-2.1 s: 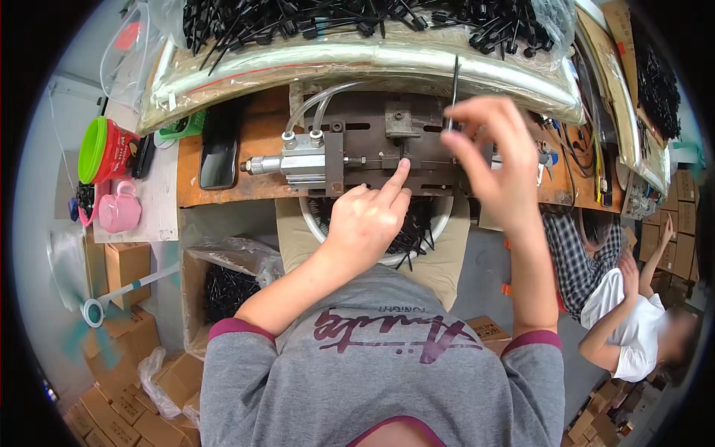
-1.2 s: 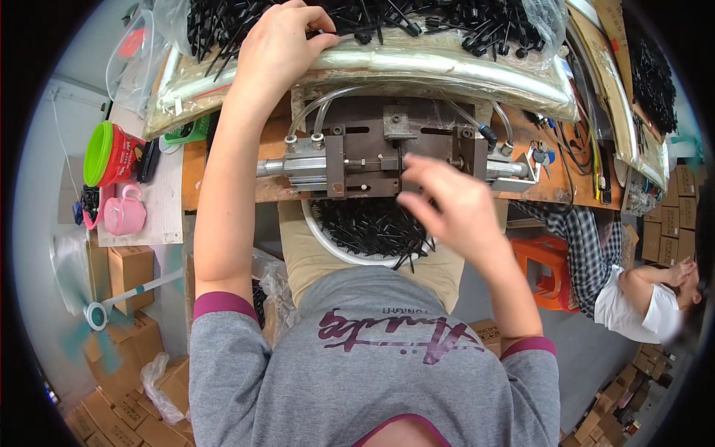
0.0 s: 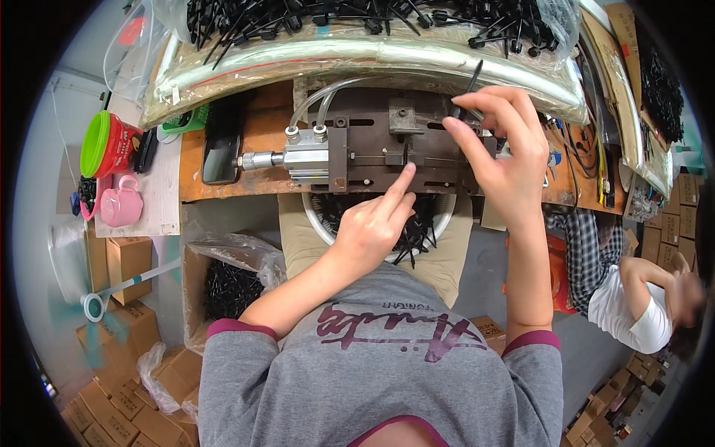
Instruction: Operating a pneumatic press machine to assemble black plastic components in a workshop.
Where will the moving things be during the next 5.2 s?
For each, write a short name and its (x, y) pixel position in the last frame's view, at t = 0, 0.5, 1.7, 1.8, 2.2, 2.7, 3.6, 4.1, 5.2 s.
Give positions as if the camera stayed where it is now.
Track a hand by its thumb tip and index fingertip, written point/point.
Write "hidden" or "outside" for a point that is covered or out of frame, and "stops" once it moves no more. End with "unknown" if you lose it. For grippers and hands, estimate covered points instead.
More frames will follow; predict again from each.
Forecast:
black plastic wand with cap: (468, 92) (459, 153) (406, 177) (406, 177) hidden hidden hidden hidden hidden
black plastic wand with cap: hidden hidden (352, 38) (391, 94) (405, 150) (403, 151) hidden hidden hidden
black plastic wand with cap: hidden hidden hidden (482, 42) (467, 45) (444, 134) (406, 177) hidden hidden
black plastic wand with cap: hidden hidden hidden hidden hidden hidden (390, 77) (405, 146) hidden
black plastic wand with cap: hidden hidden hidden hidden hidden hidden hidden (443, 45) (407, 160)
left hand: (404, 214)/(405, 199) (405, 206)/(405, 190) (361, 48)/(350, 39) (398, 117)/(383, 101) (401, 209)/(403, 193) (419, 202)/(416, 177) (401, 130)/(400, 102) (404, 208)/(404, 192) (447, 45)/(443, 37)
right hand: (453, 122)/(465, 103) (447, 184)/(458, 163) (457, 113)/(471, 100) (480, 61)/(497, 49) (456, 49)/(468, 40) (437, 174)/(444, 154) (456, 100)/(449, 85) (443, 56)/(428, 38) (409, 188)/(422, 171)

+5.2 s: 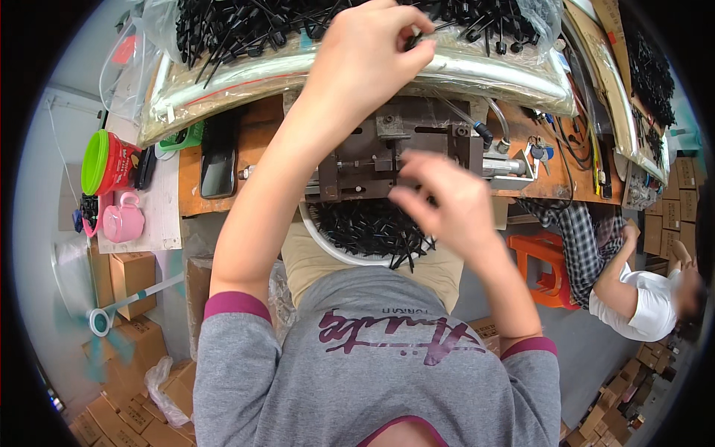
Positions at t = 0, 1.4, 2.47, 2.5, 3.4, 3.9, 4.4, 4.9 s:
black plastic wand with cap: (416, 40) (410, 175) (392, 168) (392, 168) (392, 168) hidden hidden hidden
black plastic wand with cap: hidden (432, 116) (437, 164) (436, 162) (455, 183) (470, 168) (397, 181) (394, 156)
black plastic wand with cap: hidden (438, 148) (428, 208) (428, 210) (429, 215) (395, 157) hidden hidden
left hand: (425, 48)/(421, 41) (409, 190)/(419, 153) (423, 229)/(418, 200) (424, 229)/(419, 200) (423, 242)/(426, 217) (395, 211)/(397, 195) (413, 65)/(406, 43) (393, 26)/(392, 20)
right hand: (400, 192)/(411, 174) (428, 126)/(416, 130) (433, 207)/(430, 177) (428, 210)/(425, 180) (420, 189)/(432, 193) (475, 174)/(458, 151) (414, 216)/(415, 201) (396, 210)/(399, 199)

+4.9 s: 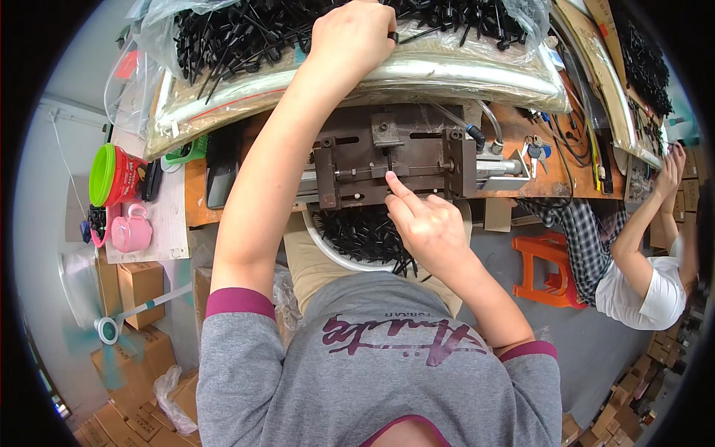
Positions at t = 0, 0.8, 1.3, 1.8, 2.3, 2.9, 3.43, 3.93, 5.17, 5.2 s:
black plastic wand with cap: (407, 38) (389, 165) (390, 159) hidden hidden hidden hidden hidden hidden hidden
black plastic wand with cap: hidden (420, 32) (441, 49) (370, 138) (392, 166) (393, 160) hidden hidden hidden hidden
black plastic wand with cap: hidden hidden hidden hidden hidden (421, 35) (424, 181) (445, 196) (448, 187) (447, 187)
black plastic wand with cap: hidden hidden hidden hidden hidden (412, 37) (407, 190) (387, 180) (394, 161) (394, 161)
left hand: (383, 36)/(381, 31) (391, 221)/(396, 207) (393, 218)/(394, 198) (387, 190)/(381, 164) (400, 228)/(396, 209) (400, 215)/(397, 199) (403, 220)/(401, 189) (393, 229)/(394, 212) (397, 218)/(397, 200) (397, 217)/(397, 199)
right hand: (395, 215)/(397, 204) (440, 42)/(441, 33) (456, 48)/(459, 40) (372, 54)/(377, 45) (417, 37)/(415, 25) (428, 39)/(418, 20) (428, 178)/(416, 151) (443, 177)/(430, 152) (445, 183)/(442, 164) (445, 185)/(443, 166)

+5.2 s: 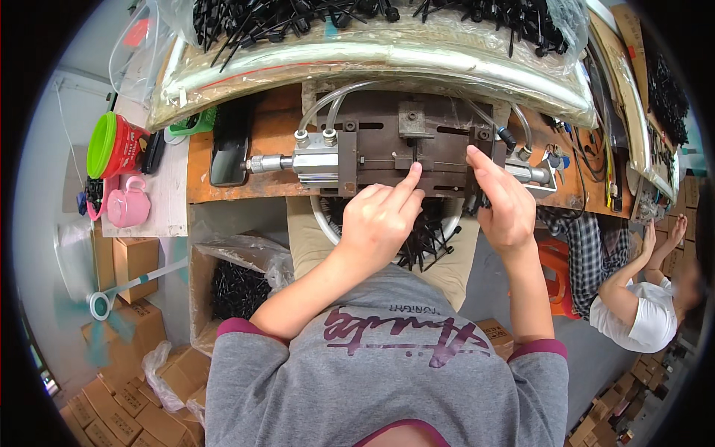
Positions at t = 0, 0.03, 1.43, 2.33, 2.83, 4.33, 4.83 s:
black plastic wand with cap: (474, 188) (473, 188) (417, 162) hidden hidden hidden hidden
left hand: (413, 213)/(416, 194) (413, 212)/(416, 193) (396, 259)/(402, 243) (393, 245)/(427, 228) (392, 238)/(413, 216) (400, 254)/(416, 240) (418, 226)/(436, 211)
right hand: (470, 183)/(471, 164) (471, 185)/(472, 166) (425, 217)/(426, 202) (442, 264)/(456, 230) (428, 245)/(430, 234) (400, 15)/(390, 8) (439, 25)/(438, 16)

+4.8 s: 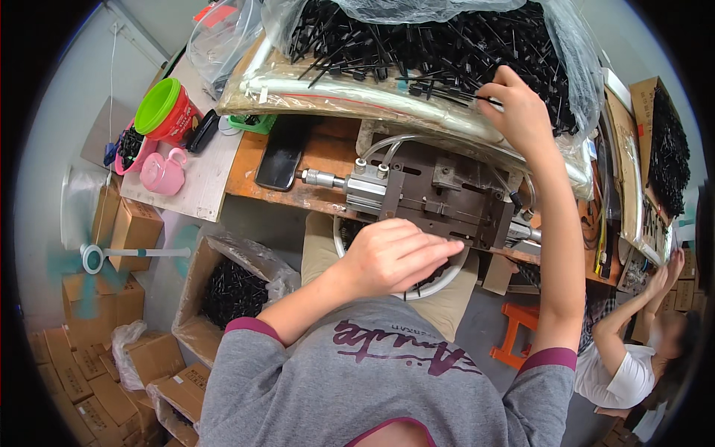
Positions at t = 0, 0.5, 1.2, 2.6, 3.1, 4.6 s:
black plastic wand with cap: (478, 97) (446, 183) (443, 202) hidden hidden hidden
black plastic wand with cap: hidden hidden (460, 100) (458, 209) (452, 227) (438, 199)
black plastic wand with cap: hidden hidden (452, 103) (434, 208) (422, 213) (406, 212)
left hand: (438, 257)/(456, 245) (438, 206)/(444, 177) (432, 255)/(433, 241) (443, 217)/(450, 219) (421, 223)/(429, 219) (419, 241)/(414, 184)
right hand: (483, 100)/(484, 92) (470, 168)/(463, 155) (473, 104)/(461, 86) (465, 221)/(481, 184) (436, 269)/(449, 253) (430, 249)/(434, 236)

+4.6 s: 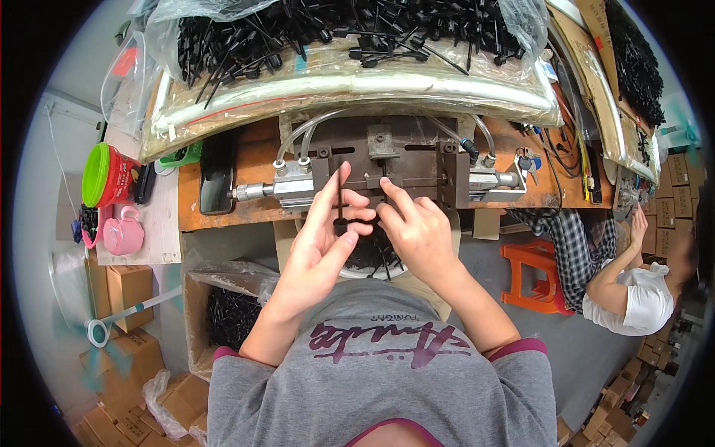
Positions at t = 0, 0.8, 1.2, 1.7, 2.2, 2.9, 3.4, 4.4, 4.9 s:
black plastic wand with cap: (340, 201) (368, 175) (368, 169) hidden hidden hidden hidden hidden hidden
black plastic wand with cap: hidden hidden (339, 36) (385, 120) (380, 175) (385, 183) hidden hidden hidden
black plastic wand with cap: hidden hidden hidden hidden hidden (380, 65) (370, 67) (385, 172) hidden
black plastic wand with cap: hidden hidden hidden hidden hidden hidden (411, 62) (443, 136) (388, 189)
left hand: (362, 229)/(343, 167) (377, 224)/(376, 212) (371, 212)/(370, 200) (369, 222)/(369, 202) (348, 58)/(353, 40) (377, 63)/(370, 51) (349, 66)/(351, 53) (385, 227)/(388, 210) (380, 145)/(374, 127)
right hand: (389, 227)/(389, 212) (325, 45)/(329, 42) (350, 43)/(342, 36) (369, 141)/(377, 113) (387, 228)/(386, 218) (385, 211)/(391, 193) (407, 66)/(407, 56) (425, 173)/(438, 154) (412, 228)/(413, 212)

